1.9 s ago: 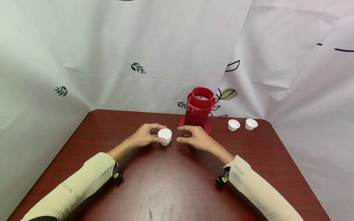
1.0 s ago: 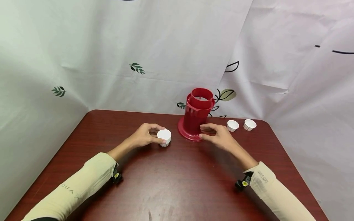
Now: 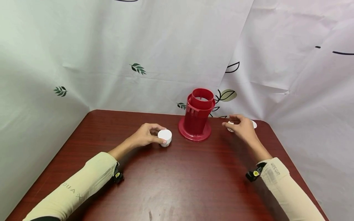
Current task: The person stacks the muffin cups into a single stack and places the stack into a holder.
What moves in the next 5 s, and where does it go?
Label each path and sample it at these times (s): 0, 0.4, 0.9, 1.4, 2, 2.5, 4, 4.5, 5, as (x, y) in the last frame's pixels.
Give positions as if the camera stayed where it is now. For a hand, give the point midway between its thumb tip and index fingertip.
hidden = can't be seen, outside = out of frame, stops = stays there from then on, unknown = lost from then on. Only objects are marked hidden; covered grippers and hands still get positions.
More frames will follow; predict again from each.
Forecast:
white paper muffin cup: (232, 126) (232, 126) (233, 126) (233, 126) (229, 126) (218, 129) (181, 130) (172, 128) (167, 130)
right hand: (225, 120) (232, 120) (234, 122) (232, 124) (226, 125) (215, 128) (175, 129) (166, 127) (161, 129)

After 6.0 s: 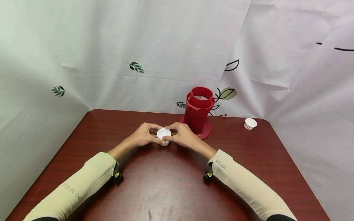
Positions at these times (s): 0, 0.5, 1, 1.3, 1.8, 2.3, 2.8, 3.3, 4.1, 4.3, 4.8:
right hand: (159, 135) (160, 135) (160, 135) (166, 135) (177, 136) (184, 134) (196, 134) (211, 125) (228, 114) (234, 112) (245, 113)

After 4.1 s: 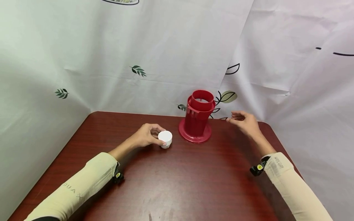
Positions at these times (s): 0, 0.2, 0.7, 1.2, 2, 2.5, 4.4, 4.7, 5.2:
white paper muffin cup: (251, 127) (251, 127) (251, 127) (251, 127) (249, 127) (244, 126) (207, 136) (202, 136) (198, 136)
right hand: (229, 117) (235, 114) (246, 115) (250, 120) (248, 125) (243, 124) (202, 135) (198, 136) (192, 136)

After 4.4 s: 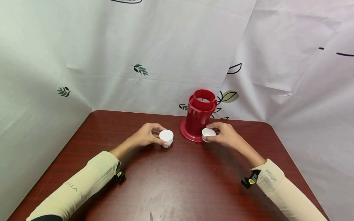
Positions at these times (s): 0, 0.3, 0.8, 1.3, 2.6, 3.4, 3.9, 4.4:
white paper muffin cup: (209, 135) (204, 136) (199, 135) (191, 135) (170, 130) (167, 135) stops
right hand: (203, 134) (199, 135) (193, 135) (185, 134) (163, 130) (162, 135) stops

